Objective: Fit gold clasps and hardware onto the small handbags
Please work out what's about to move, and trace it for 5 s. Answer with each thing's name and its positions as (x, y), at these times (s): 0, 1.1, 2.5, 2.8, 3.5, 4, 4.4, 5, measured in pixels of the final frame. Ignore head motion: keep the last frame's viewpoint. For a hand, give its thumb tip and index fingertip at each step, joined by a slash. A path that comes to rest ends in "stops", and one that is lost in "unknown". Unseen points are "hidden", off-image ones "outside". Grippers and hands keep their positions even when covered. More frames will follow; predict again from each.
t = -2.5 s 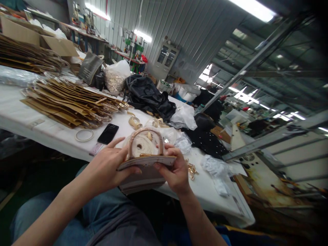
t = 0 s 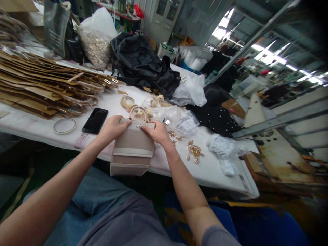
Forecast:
left hand: (131, 121)/(125, 127) (129, 125)/(127, 120) (131, 127)/(131, 125) unknown
right hand: (142, 127)/(147, 126) (140, 129)/(142, 122) (171, 120)/(171, 120) (170, 119)/(170, 120) (136, 127)/(135, 127) stops

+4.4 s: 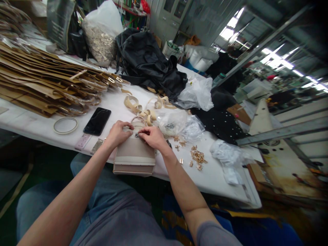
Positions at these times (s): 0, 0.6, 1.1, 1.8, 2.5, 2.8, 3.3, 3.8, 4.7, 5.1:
dark metal hand tool: (169, 144) (169, 144) (169, 144) (169, 144) (183, 149) (182, 143) (153, 131) (144, 129) (138, 130) (136, 129)
right hand: (140, 134)/(138, 134) (142, 134)/(138, 134) (143, 140)/(136, 138) (149, 138)/(146, 132) (184, 140)/(186, 140) (189, 128)/(186, 134) (158, 113)/(157, 128) (143, 115)/(143, 129) (141, 112)/(143, 128) (138, 112)/(140, 127)

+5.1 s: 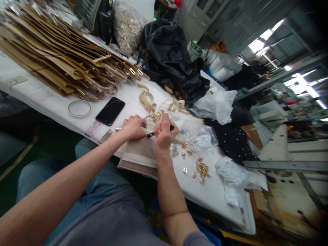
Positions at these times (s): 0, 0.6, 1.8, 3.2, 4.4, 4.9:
dark metal hand tool: (160, 132) (158, 128) (160, 133) (157, 134) hidden (159, 144)
right hand: (165, 113)/(161, 130) (154, 116)/(152, 130) (167, 113)/(163, 129) (160, 117)/(156, 132) unknown

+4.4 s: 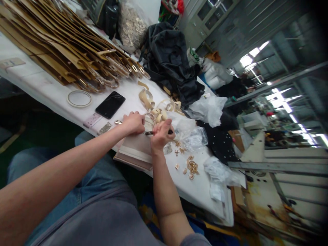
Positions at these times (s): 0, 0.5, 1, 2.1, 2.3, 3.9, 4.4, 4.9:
dark metal hand tool: hidden (161, 134) (156, 131) (154, 131) (153, 132) hidden (155, 129) (155, 126)

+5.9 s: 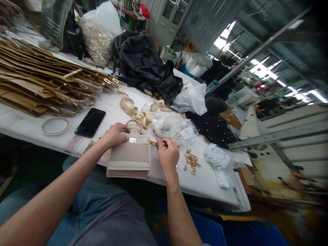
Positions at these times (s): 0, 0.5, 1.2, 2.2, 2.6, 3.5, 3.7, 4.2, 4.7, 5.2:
mustard handbag panel with beige lining: (129, 155) (135, 157) (127, 184) (121, 181) (126, 170) (134, 159) (134, 159) (126, 156) (124, 156) (118, 157)
dark metal hand tool: (165, 144) (162, 155) stops
small gold strap loop: (175, 165) (175, 165) (175, 165) (175, 165) (175, 165) (175, 165) (175, 165) (175, 165) (178, 164) (170, 151)
left hand: (128, 139)/(129, 133) (131, 134)/(129, 122) outside/(129, 185) (92, 153)/(109, 150) (110, 146)/(113, 149) (124, 142)/(123, 140) (125, 144)/(124, 142) (118, 142)/(115, 138) (107, 139)/(110, 140) (102, 137)/(106, 143)
right hand: (158, 139)/(160, 143) (148, 148)/(145, 147) outside/(102, 241) (143, 149)/(148, 129) (138, 147)/(146, 126) (153, 137)/(154, 131) (154, 144)/(157, 137) (189, 164)/(186, 162) (178, 165)/(177, 161) (167, 155)/(166, 154)

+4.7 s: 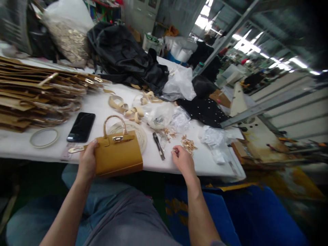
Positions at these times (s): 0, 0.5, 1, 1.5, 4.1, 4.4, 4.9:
mustard handbag panel with beige lining: (118, 154) (112, 156) (95, 170) (93, 175) (119, 160) (120, 158) (109, 161)
small gold strap loop: (175, 151) (164, 141) (102, 140) (102, 144) hidden hidden hidden
small gold strap loop: (182, 152) (182, 152) (182, 152) (182, 152) (190, 153) (169, 152) (125, 149)
left hand: (97, 141)/(102, 141) (91, 140)/(98, 145) (80, 147)/(92, 156) (79, 151)/(82, 168) (111, 150)/(108, 147) (110, 148)/(108, 144) (104, 151)/(103, 146)
right hand: (174, 152)/(172, 149) (160, 144)/(158, 144) (90, 147)/(89, 144) (89, 151)/(89, 148) (192, 152)/(193, 153) (150, 157)/(147, 150) (125, 152)/(133, 135)

